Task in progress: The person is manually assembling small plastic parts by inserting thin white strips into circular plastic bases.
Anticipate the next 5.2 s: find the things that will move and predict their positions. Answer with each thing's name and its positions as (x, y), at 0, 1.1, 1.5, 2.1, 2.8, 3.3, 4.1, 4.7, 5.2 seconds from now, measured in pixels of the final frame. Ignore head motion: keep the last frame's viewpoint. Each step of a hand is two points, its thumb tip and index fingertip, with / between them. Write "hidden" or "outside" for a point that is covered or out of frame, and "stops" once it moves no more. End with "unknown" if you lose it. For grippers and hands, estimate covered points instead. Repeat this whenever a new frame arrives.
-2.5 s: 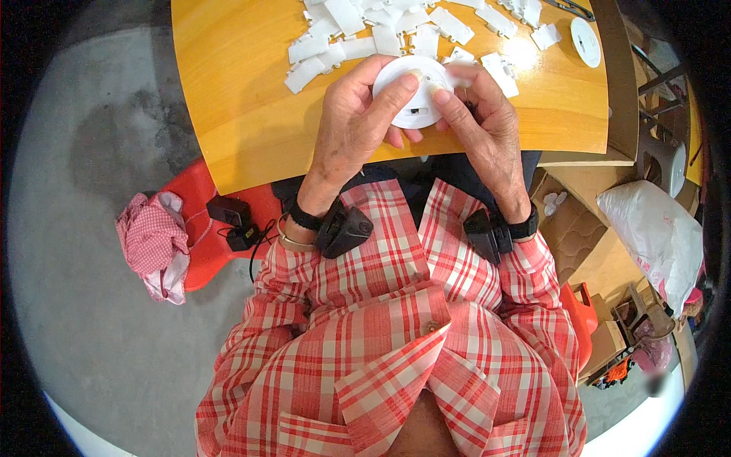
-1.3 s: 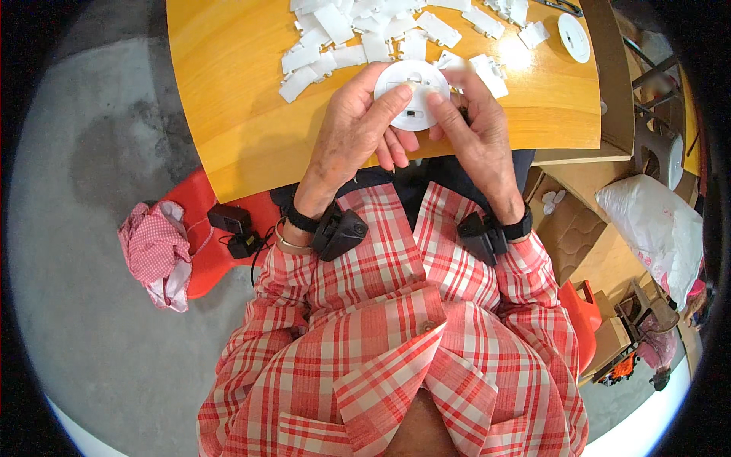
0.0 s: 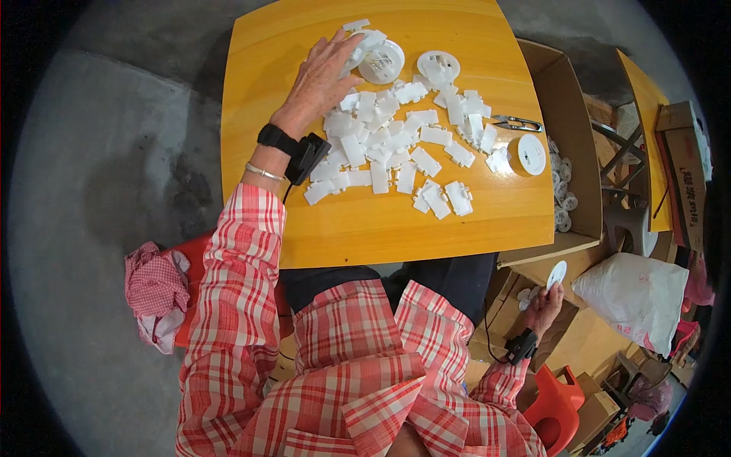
round white plastic base: (382, 62) (388, 180) (397, 187) (400, 189) (400, 190) (397, 187) (399, 189) (399, 189) (407, 187)
white plastic cover strip: (435, 200) (435, 200) (435, 200) (435, 200) (435, 200) (435, 200) (438, 203) (449, 206) (450, 210)
left hand: (354, 75)/(355, 38) (344, 156)/(390, 152) (357, 158)/(401, 160) (364, 160)/(404, 163) (364, 162)/(403, 163) (357, 160)/(397, 160) (362, 161)/(402, 160) (363, 162)/(401, 160) (386, 198)/(402, 163)
right hand: (557, 284)/(555, 279) (511, 336)/(504, 339) (511, 334)/(503, 338) (512, 315)/(504, 320) (516, 297)/(508, 302) (575, 258)/(566, 262) (439, 215)/(451, 191) (456, 210)/(465, 192) (469, 209)/(473, 207)

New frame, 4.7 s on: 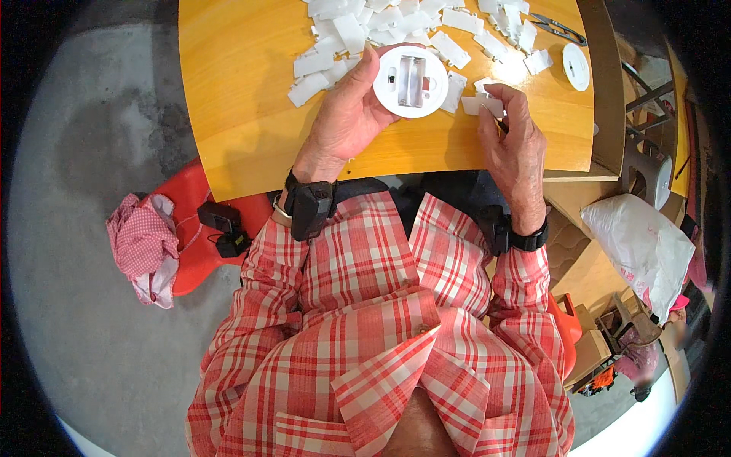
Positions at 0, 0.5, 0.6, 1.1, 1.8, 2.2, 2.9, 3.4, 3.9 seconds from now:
round white plastic base: (410, 81) (422, 79) (424, 78) (430, 86) (432, 87) (431, 86) (430, 95) (428, 90) (421, 97)
white plastic cover strip: (479, 106) (479, 112) (491, 105) (447, 85) (432, 88) (433, 85) (432, 93) (430, 90) (426, 98)
small black-handled screwdriver: (503, 126) (518, 131) (531, 130) (512, 119) (496, 112) (495, 111) (487, 118) (481, 122) (477, 130)
left hand: (361, 47)/(411, 47) (396, 91)/(414, 50) (399, 96)/(411, 49) (412, 112)/(417, 51) (414, 114)/(420, 54) (415, 110)/(420, 51) (424, 105)/(426, 68) (423, 90)/(421, 62) (428, 85)/(424, 66)
right hand: (482, 113)/(494, 92) (498, 113)/(502, 111) (507, 111)/(511, 108) (474, 91)/(479, 88) (460, 89)/(464, 84) (457, 89)/(461, 81) (453, 103)/(457, 95) (441, 107)/(460, 83) (433, 117)/(450, 92)

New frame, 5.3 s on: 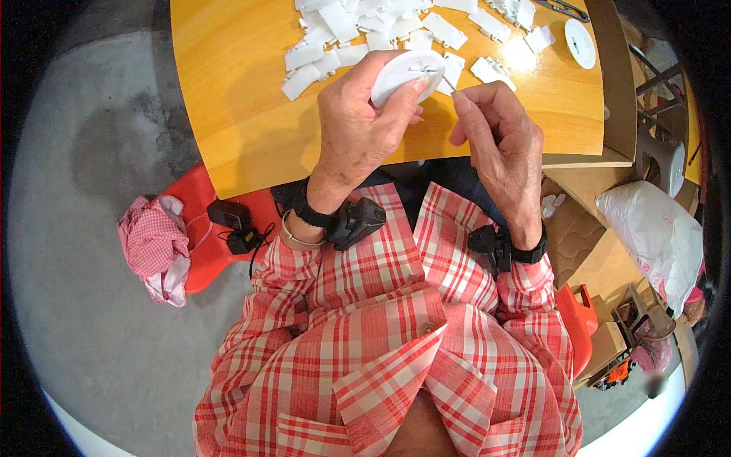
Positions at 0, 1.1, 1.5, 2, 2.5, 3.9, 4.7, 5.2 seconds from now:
small black-handled screwdriver: (456, 91) (448, 91) (451, 91) (441, 89) (453, 98) (435, 88) (442, 93) (440, 94)
left hand: (419, 85)/(409, 61) (418, 87)/(415, 66) (421, 89)/(421, 69) (421, 91)/(417, 69) (416, 94)/(417, 74) stops
right hand: (464, 106)/(466, 107) (456, 104)/(455, 106) (454, 103)/(461, 105) (464, 112)/(466, 116) (451, 108)/(463, 105) (458, 113)/(460, 104) (466, 97)/(440, 115) (446, 112)/(466, 114)

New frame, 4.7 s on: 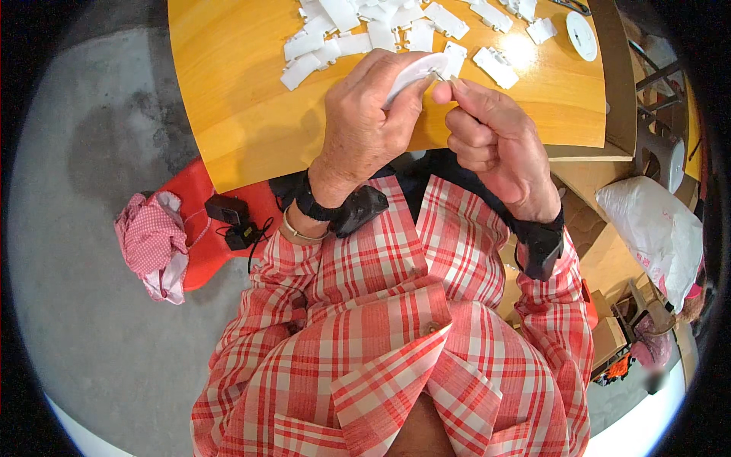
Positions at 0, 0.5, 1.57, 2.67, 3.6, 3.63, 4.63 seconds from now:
small black-handled screwdriver: (444, 80) (441, 82) (443, 80) (475, 103) (488, 89) (488, 90) (467, 82)
left hand: (416, 82)/(423, 61) (420, 86)/(418, 63) (417, 82)/(418, 60) (400, 59)/(419, 57) (338, 37)/(416, 53) (337, 36)/(416, 52) (395, 57)/(418, 66)
right hand: (468, 84)/(443, 102) (448, 100)/(468, 102) (455, 90)/(447, 106) (455, 109)/(468, 104) (464, 83)/(462, 71) (466, 81)/(462, 70) (434, 91)/(441, 71)

